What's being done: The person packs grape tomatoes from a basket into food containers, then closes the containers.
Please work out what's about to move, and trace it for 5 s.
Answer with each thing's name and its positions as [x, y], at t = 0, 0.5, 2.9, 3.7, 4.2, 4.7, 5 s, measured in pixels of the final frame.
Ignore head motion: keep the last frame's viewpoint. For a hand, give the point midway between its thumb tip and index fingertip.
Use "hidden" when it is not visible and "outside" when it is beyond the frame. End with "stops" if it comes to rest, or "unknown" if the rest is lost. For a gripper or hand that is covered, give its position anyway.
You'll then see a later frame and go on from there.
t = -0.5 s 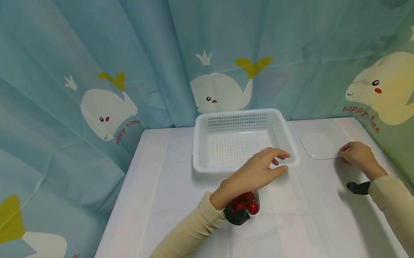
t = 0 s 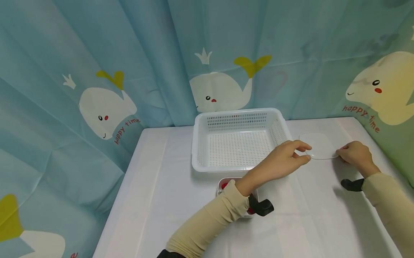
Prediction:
translucent plastic lid: [322, 147] [325, 147] [348, 183] [344, 192] [334, 181] [305, 189] [285, 197]
left hand: [313, 154] [328, 146] [332, 189] [325, 178] [310, 167] [276, 179] [253, 183]

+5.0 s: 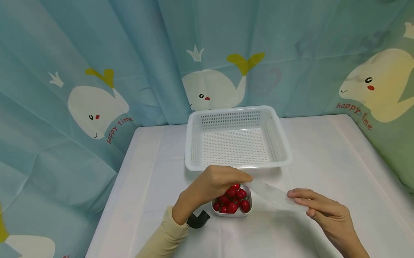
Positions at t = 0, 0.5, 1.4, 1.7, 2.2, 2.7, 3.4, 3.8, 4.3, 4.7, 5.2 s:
translucent plastic lid: [277, 196] [247, 198] [229, 192] stops
left hand: [246, 183] [226, 186] [220, 185] [220, 187] [222, 188] [223, 186] [222, 187] [222, 187] [218, 179] [219, 174] [219, 175]
right hand: [301, 207] [268, 216] [244, 213] [244, 214] [245, 214] [250, 184] [242, 189] [243, 189] [245, 185] [244, 176] [242, 176]

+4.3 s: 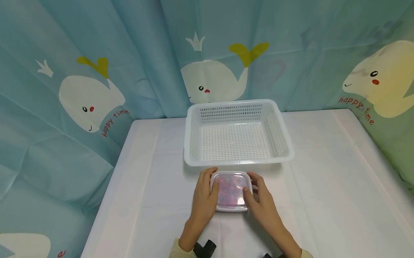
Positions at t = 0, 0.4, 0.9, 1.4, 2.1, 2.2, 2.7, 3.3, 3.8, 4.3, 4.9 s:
left hand: [218, 175] [219, 170] [219, 171] [222, 171] [218, 170] [217, 170] [217, 170] [220, 173] [227, 189] [226, 193] [222, 192]
right hand: [245, 181] [244, 172] [242, 172] [236, 172] [240, 170] [241, 169] [242, 170] [243, 174] [237, 185] [237, 189] [240, 189]

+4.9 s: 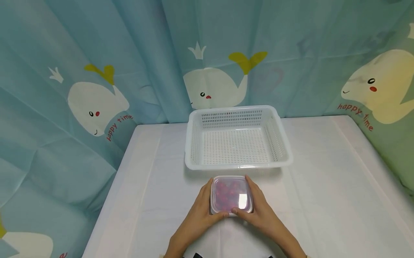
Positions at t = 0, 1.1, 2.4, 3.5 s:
translucent plastic lid: [231, 194] [262, 195] [313, 168] [314, 138]
white food container of grape tomatoes: [231, 197] [262, 198] [312, 172] [312, 143]
left hand: [221, 195] [252, 195] [298, 188] [258, 194]
right hand: [239, 193] [264, 203] [317, 174] [318, 142]

